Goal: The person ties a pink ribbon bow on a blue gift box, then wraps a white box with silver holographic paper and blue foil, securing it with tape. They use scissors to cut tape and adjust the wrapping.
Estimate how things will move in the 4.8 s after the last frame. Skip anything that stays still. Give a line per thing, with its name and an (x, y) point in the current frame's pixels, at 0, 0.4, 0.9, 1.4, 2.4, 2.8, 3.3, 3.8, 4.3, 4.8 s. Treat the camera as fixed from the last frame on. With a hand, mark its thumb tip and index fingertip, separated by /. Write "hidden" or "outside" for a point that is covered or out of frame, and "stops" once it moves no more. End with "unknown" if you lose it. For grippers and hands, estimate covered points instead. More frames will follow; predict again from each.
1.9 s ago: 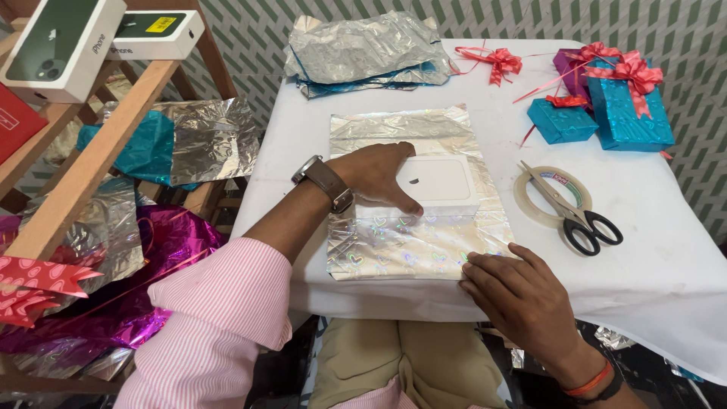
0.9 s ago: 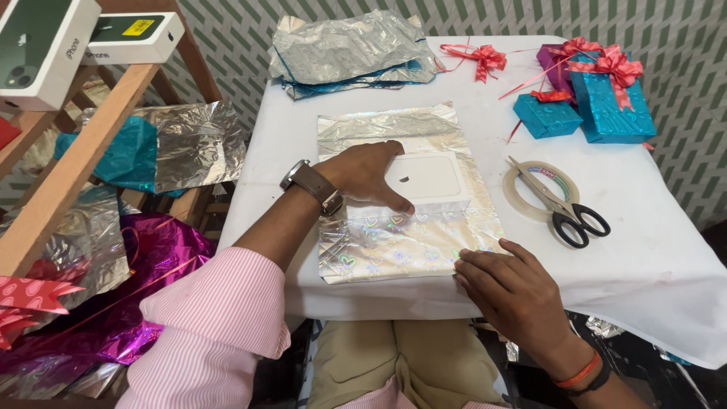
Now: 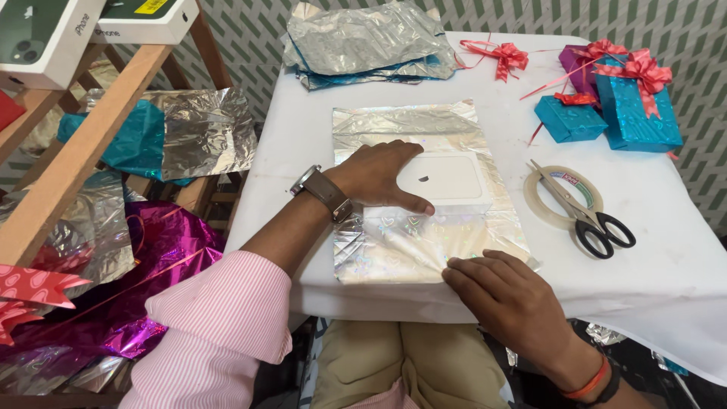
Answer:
blue and silver foil wrapping sheet: (423, 198) (419, 189) (409, 171) (412, 171) (411, 170) (408, 172) (411, 184) (416, 176) stops
left hand: (427, 215)/(417, 147) (432, 199)/(416, 147) (417, 176)/(416, 143) (413, 174)/(414, 153) (320, 198)/(300, 161) (426, 258)/(413, 199) (449, 273)/(417, 191) (446, 252)/(421, 189) (448, 242)/(436, 191) (449, 244)/(433, 193)
right hand: (465, 290)/(448, 267) (472, 258)/(463, 242) (451, 163)/(450, 158) (435, 170)/(439, 162) (435, 172)/(437, 167) (439, 170)/(435, 170) (431, 177)/(437, 174) (422, 271)/(444, 205) (487, 218)/(496, 179) (478, 197)/(480, 173)

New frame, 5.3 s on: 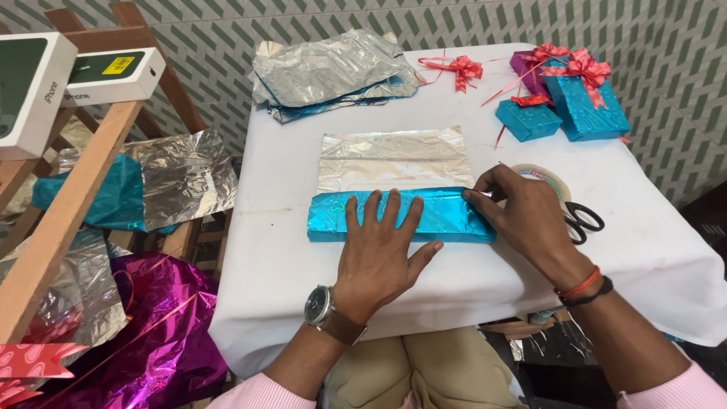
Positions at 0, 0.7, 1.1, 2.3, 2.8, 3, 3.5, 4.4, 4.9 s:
right hand: (468, 198)/(481, 193) (480, 195)/(482, 186) (491, 182)/(483, 185) (495, 192)/(482, 187) (484, 195)/(482, 180) (484, 196)/(482, 177) (481, 197)/(480, 185) (488, 191)/(483, 202) (488, 191)/(503, 159)

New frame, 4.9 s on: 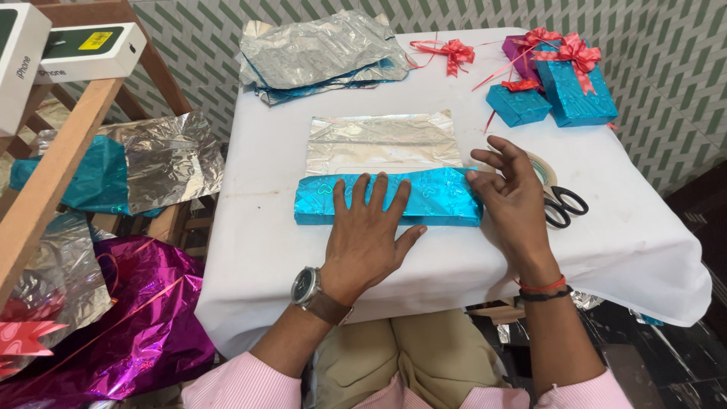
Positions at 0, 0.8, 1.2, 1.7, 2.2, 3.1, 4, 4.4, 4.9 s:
roll of clear tape: (524, 176) (524, 176) (524, 176) (524, 176) (524, 176) (524, 176) (521, 173) (519, 174) (470, 152)
black-handled scissors: (549, 195) (549, 195) (549, 195) (549, 195) (549, 195) (549, 195) (530, 178) (536, 194) (478, 201)
left hand: (422, 230)/(403, 181) (425, 224)/(402, 181) (422, 236)/(399, 182) (410, 226)/(397, 180) (416, 217)/(396, 177) (421, 221)/(385, 165) (418, 199)/(400, 164) (411, 196)/(398, 167) (395, 194)/(387, 163)
right hand: (476, 174)/(492, 142) (377, 132)/(393, 163) (384, 144)/(396, 166) (381, 143)/(394, 166) (378, 146)/(388, 161) (390, 147)/(404, 153) (521, 179)/(531, 162) (507, 194)/(530, 187) (474, 207)/(466, 179)

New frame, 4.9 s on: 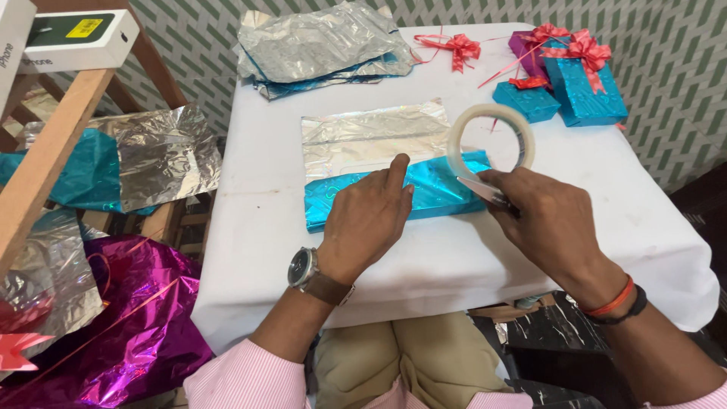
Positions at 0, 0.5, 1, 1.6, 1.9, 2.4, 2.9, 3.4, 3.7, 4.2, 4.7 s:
roll of clear tape: (491, 148) (461, 166) (458, 176) (467, 189) (466, 190) (465, 191) (465, 190) (467, 189) (466, 189) (463, 191) (487, 183)
black-handled scissors: (500, 199) (472, 219) (491, 221) (574, 204) (562, 169) (527, 162) (512, 210) (479, 230) (471, 227) (495, 214) (525, 196)
left hand: (409, 190)/(402, 159) (418, 187)/(411, 156) (399, 189)/(403, 180) (411, 183)/(402, 183) (412, 185)/(398, 187) (410, 185)/(398, 187) (412, 186)/(399, 187) (415, 187)/(404, 184) (415, 186)/(405, 185) (415, 186)/(401, 186) (423, 187)/(404, 186)
right hand: (491, 205)/(483, 176) (472, 225)/(457, 193) (485, 225)/(469, 196) (546, 184)/(529, 187) (547, 144)/(522, 166) (543, 167)/(524, 145) (565, 219)/(501, 167) (527, 206)/(450, 190) (501, 217)/(440, 192) (470, 247)/(469, 195) (494, 221)/(515, 193)

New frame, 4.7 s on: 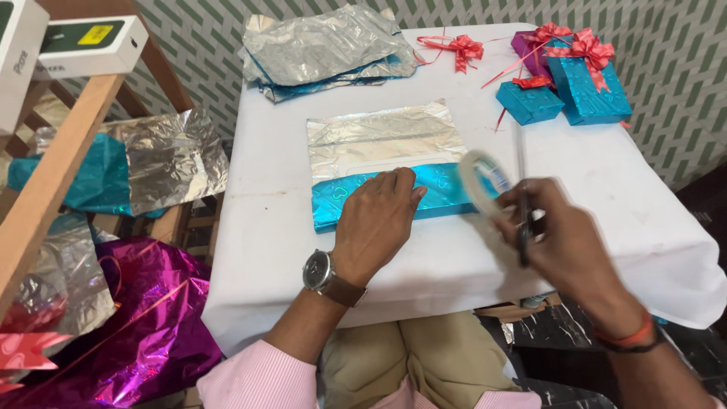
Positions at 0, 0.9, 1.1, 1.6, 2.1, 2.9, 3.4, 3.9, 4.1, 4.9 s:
roll of clear tape: (486, 186) (556, 169) stops
black-handled scissors: (524, 199) (574, 187) stops
left hand: (423, 191)/(403, 191) (437, 203)/(402, 192) (444, 213)/(404, 190) (445, 229)/(406, 193) (440, 233)/(400, 189) (424, 218)/(403, 187) (426, 217)/(403, 183) (426, 217)/(400, 176) (424, 217)/(393, 174) (427, 216)/(386, 170)
right hand: (494, 223)/(514, 196) (581, 195)/(556, 167) (534, 186)/(524, 175) (458, 220)/(438, 207) (492, 196)/(477, 169) (408, 143)/(408, 121) (413, 134)/(409, 134) (409, 142)/(406, 145) (407, 150)/(405, 154) (406, 169)/(403, 169)

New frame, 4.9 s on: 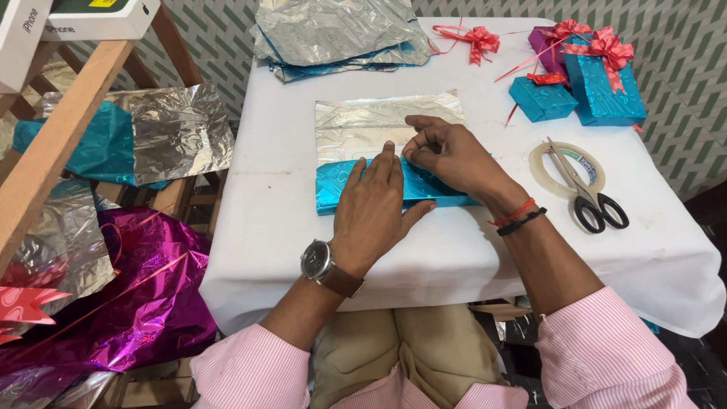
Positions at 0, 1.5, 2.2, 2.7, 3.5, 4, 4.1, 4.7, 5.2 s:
blue and silver foil wrapping sheet: (396, 156) (395, 154) (397, 158) (403, 156) (399, 175) (403, 178) (402, 179) (410, 178) (403, 180)
left hand: (432, 208)/(393, 159) (431, 205)/(393, 161) (435, 209)/(397, 166) (431, 208)/(394, 164) (431, 211)/(398, 178) (403, 211)/(395, 180) (403, 212)/(389, 180) (397, 210)/(367, 172) (314, 187)/(303, 144)
right hand: (414, 159)/(411, 160) (403, 141)/(405, 124) (393, 102)/(387, 97) (405, 92)/(407, 88) (412, 159)/(416, 153) (409, 184)/(412, 178) (409, 185)/(413, 179) (406, 210)/(408, 201) (398, 210)/(403, 203)

